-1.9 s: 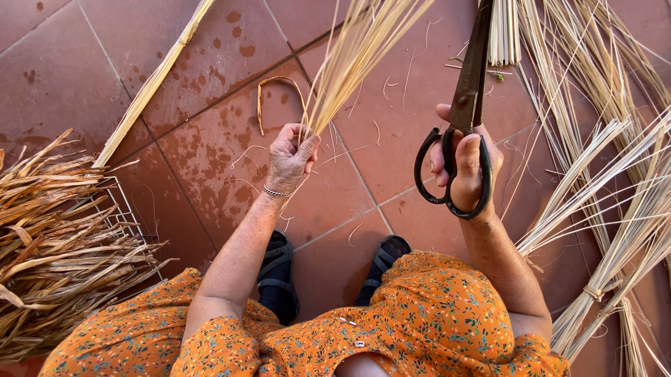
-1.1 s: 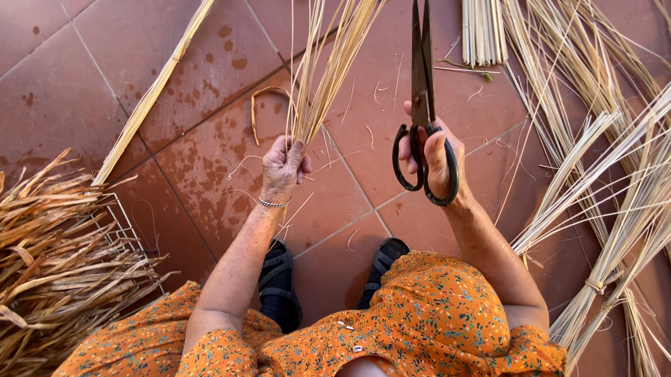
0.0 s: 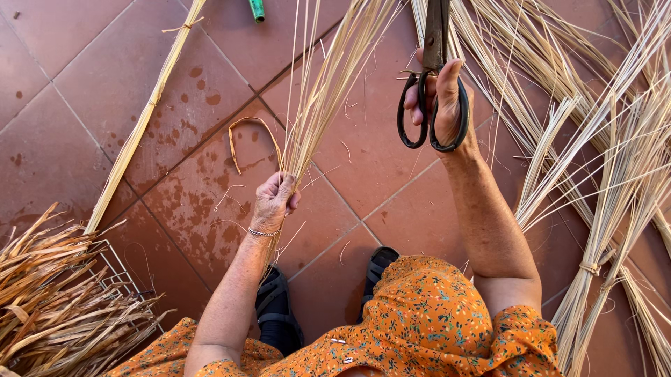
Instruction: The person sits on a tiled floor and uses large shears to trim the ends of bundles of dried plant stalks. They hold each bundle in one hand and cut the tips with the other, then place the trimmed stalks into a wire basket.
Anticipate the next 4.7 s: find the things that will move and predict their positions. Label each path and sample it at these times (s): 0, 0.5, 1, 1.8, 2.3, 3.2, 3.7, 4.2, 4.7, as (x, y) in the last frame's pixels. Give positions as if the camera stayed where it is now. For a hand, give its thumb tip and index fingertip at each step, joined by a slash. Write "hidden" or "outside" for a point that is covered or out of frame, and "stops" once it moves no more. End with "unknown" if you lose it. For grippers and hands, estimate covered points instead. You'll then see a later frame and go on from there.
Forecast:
large black-handled shears: (433, 59) (443, 56) (405, 112) (353, 189) (337, 198) (363, 161) (395, 174) (393, 175) (413, 192)
bundle of pale dried stalks: (301, 145) (301, 145) (271, 142) hidden hidden (305, 180) (303, 173) (303, 181) (295, 179)
left hand: (291, 174)/(297, 185) (290, 175)/(295, 186) (266, 149)/(273, 154) unknown
right hand: (460, 69)/(417, 53) (462, 63)/(421, 65) (404, 116)/(396, 115) (352, 199)/(348, 184) (337, 210)/(330, 194) (365, 171)/(357, 158) (411, 196)/(388, 181) (420, 179)/(383, 183) (436, 211)/(400, 195)

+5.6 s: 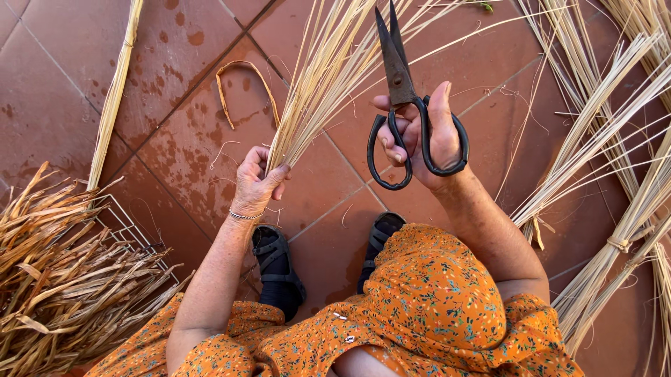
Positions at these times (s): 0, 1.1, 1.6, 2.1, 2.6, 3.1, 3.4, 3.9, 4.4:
large black-handled shears: (402, 92) (411, 85) (374, 128) (375, 128) (384, 121) (358, 139) (357, 138) (360, 160) (373, 171)
bundle of pale dried stalks: (294, 134) (292, 132) (283, 139) (282, 139) (284, 137) (289, 133) (289, 133) (282, 132) (277, 133)
left hand: (286, 166)/(275, 161) (284, 164)/(275, 160) (271, 153)/(278, 158) (271, 154)/(279, 160) (275, 154)/(278, 158) (282, 156)/(280, 156) (281, 155)/(280, 156) (277, 154)/(274, 153) (266, 147)/(273, 153)
right hand: (453, 84)/(378, 102) (458, 95)/(387, 94) (396, 126)/(359, 137) (401, 132)/(360, 136) (422, 143)/(368, 127) (401, 142)/(344, 152) (407, 138)/(341, 151) (407, 164)/(350, 171) (399, 183)/(360, 176)

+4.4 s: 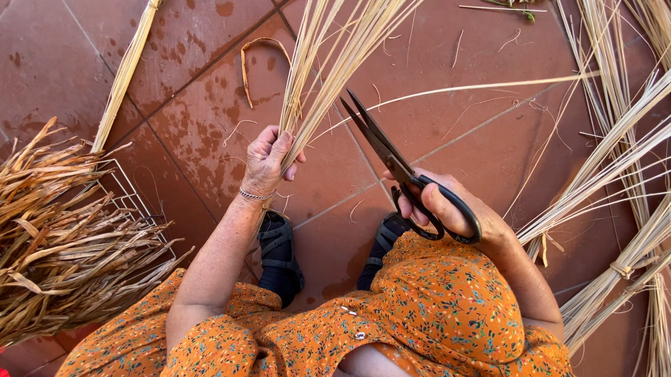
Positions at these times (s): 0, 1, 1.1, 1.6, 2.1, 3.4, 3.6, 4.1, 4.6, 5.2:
large black-handled shears: (403, 173) (399, 118) (404, 118) (453, 123) (440, 136) (363, 169) (382, 155) (414, 136) (386, 143) (390, 115)
bundle of pale dried stalks: (300, 120) (314, 123) (313, 123) (310, 120) (304, 121) (300, 118) (301, 117) (302, 102) (315, 118) (371, 137)
left hand: (287, 133)/(293, 141) (300, 143)/(306, 146) (299, 142)/(305, 146) (300, 145)/(298, 141) (298, 142)/(306, 155) (303, 137)/(302, 139) (299, 135)/(303, 142) (287, 130)/(303, 132) (305, 145)/(307, 142) (335, 190)/(316, 133)
right hand: (435, 189)/(385, 175) (441, 117)/(379, 135) (441, 118)/(383, 134) (480, 166)/(427, 122) (456, 166)/(424, 131) (384, 174)/(353, 179) (400, 161)/(370, 170) (430, 143)/(396, 135) (385, 153)/(371, 150) (395, 130)/(378, 137)

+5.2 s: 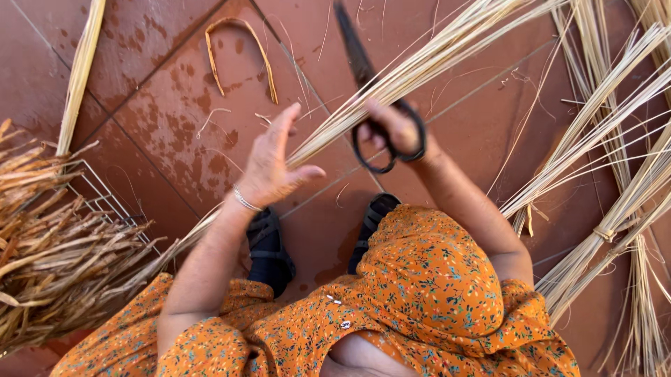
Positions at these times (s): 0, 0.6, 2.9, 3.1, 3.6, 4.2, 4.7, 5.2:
large black-handled shears: (369, 89) (513, 23) (348, 90) (315, 74) (328, 4) outside (309, 51) (302, 81)
bundle of pale dried stalks: (351, 113) (356, 86) (197, 65) (207, 61) (231, 51) (256, 41) (191, 43) (191, 32)
left hand: (318, 172)/(293, 113) (280, 144)/(289, 150) outside unknown
right hand: (375, 104)/(359, 113) outside (370, 91)/(340, 92) (331, 73)/(311, 86) (313, 9)/(312, 28) outside (290, 59)/(299, 51) (288, 112)/(302, 66)

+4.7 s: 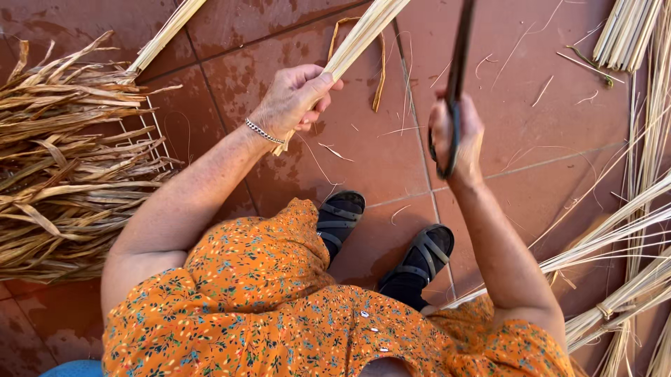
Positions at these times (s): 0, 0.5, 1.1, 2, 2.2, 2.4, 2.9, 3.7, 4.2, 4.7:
large black-handled shears: (453, 94) (440, 118) (438, 79) (461, 81) (450, 78) (451, 87) (431, 95) (438, 94) (434, 76) (428, 79)
bundle of pale dried stalks: (351, 47) (360, 39) (391, 76) (387, 57) (388, 55) (380, 52) (373, 39) (353, 39) (353, 44) (358, 43)
left hand: (331, 75)/(339, 89) (333, 78)/(335, 76) (354, 114)/(349, 98) (344, 103)/(343, 91) (346, 102)/(349, 100) (340, 95)/(344, 101) (341, 86)/(346, 86) (326, 73)/(338, 84) (328, 81)/(336, 82) (328, 84)/(337, 86)
right hand: (437, 96)/(437, 88) (414, 139)/(444, 105) (399, 89)/(429, 68) (414, 98)/(444, 73) (404, 100)/(431, 77) (414, 99)/(447, 71) (401, 121)/(458, 78) (403, 129)/(467, 79) (408, 114)/(464, 69) (399, 111)/(454, 69)

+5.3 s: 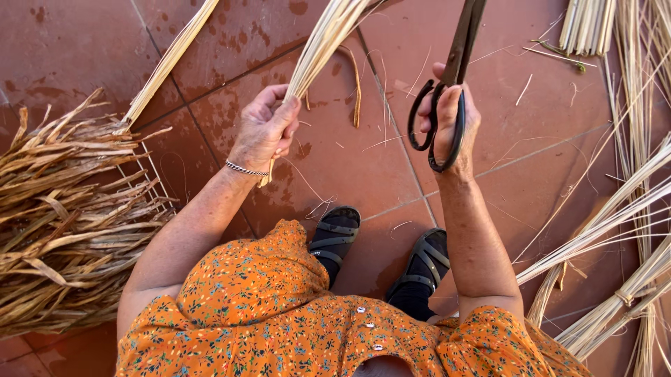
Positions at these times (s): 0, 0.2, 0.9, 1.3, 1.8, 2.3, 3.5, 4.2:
large black-handled shears: (452, 75) (438, 80) (487, 20) (470, 58) (472, 29) (469, 56) (423, 61) (424, 64)
bundle of pale dried stalks: (315, 54) (313, 55) (336, 56) (328, 53) (336, 66) (328, 57) (299, 49) (304, 53)
left hand: (294, 100)/(300, 98) (287, 102)/(300, 107) (283, 134)/(286, 126) (276, 125)/(273, 115) (278, 140)/(277, 127) (263, 122)/(257, 109) (247, 110)/(255, 122) (249, 113)/(259, 128)
right hand: (447, 91)/(435, 72) (449, 85)/(423, 76) (515, 25)/(460, 24) (483, 66)/(450, 52) (502, 31)/(443, 32) (467, 56)/(453, 45) (390, 94)/(444, 46) (391, 91)/(441, 52)

